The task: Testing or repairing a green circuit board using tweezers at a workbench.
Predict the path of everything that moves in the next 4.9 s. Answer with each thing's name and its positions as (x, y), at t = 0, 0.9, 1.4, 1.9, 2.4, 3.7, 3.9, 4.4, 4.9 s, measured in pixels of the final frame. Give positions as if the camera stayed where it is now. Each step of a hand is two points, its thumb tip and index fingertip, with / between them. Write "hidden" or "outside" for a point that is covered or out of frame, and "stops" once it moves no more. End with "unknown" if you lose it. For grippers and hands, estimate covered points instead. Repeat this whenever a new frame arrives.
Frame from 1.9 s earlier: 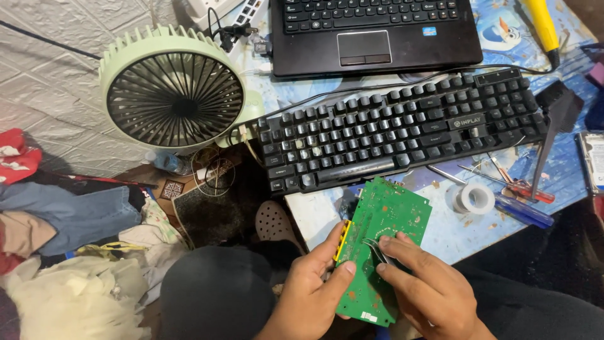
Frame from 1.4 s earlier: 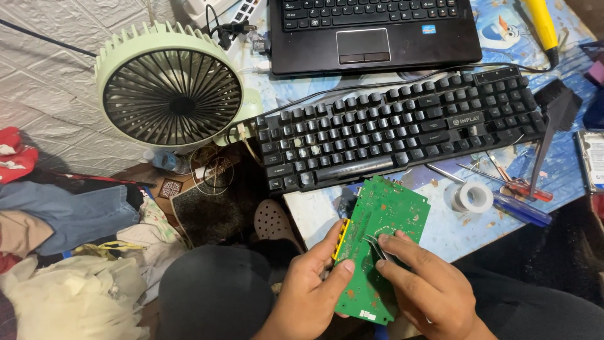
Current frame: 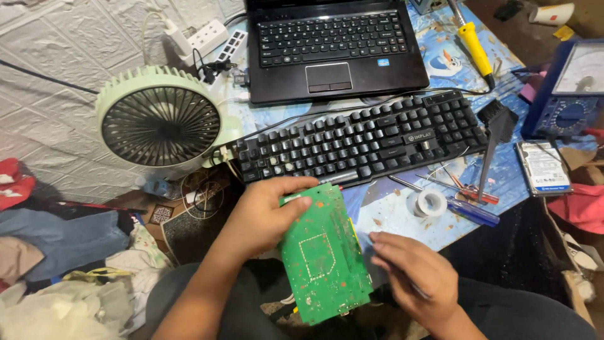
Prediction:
curved metal tweezers: (408, 280) (385, 277) (382, 273) (387, 283) (392, 267) (385, 273) (386, 274) (387, 278) (384, 279)
left hand: (308, 199)/(316, 184) (336, 207)/(330, 182) (336, 208)/(331, 181) (338, 207)/(332, 181) (340, 208)/(335, 184) (345, 204)/(340, 177) stops
right hand: (374, 261)/(374, 249) (376, 279)/(369, 260) (372, 275)/(364, 258) (364, 273)/(364, 260) (375, 266)/(373, 255) (375, 269)/(365, 259) (377, 269)/(365, 259) (377, 272)/(366, 257) (380, 276)/(367, 260)

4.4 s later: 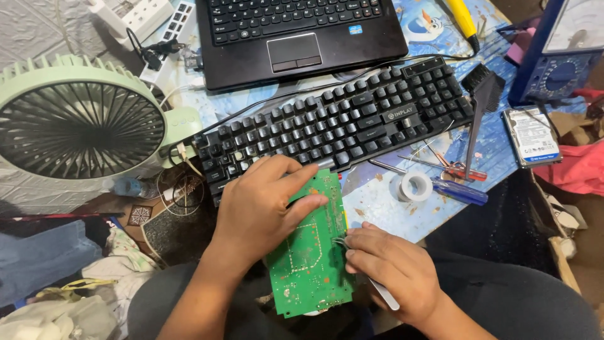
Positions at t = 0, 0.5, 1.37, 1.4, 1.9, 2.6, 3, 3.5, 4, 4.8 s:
curved metal tweezers: (372, 280) (369, 280) (364, 270) stops
right hand: (361, 275)/(348, 257) (364, 277)/(350, 260) (352, 281)/(346, 268) (352, 280)/(346, 268) (363, 275)/(352, 275) (366, 274)/(354, 272) (365, 277)/(355, 274) (361, 277)/(353, 278) (363, 278)/(354, 275) (369, 280)/(359, 279)

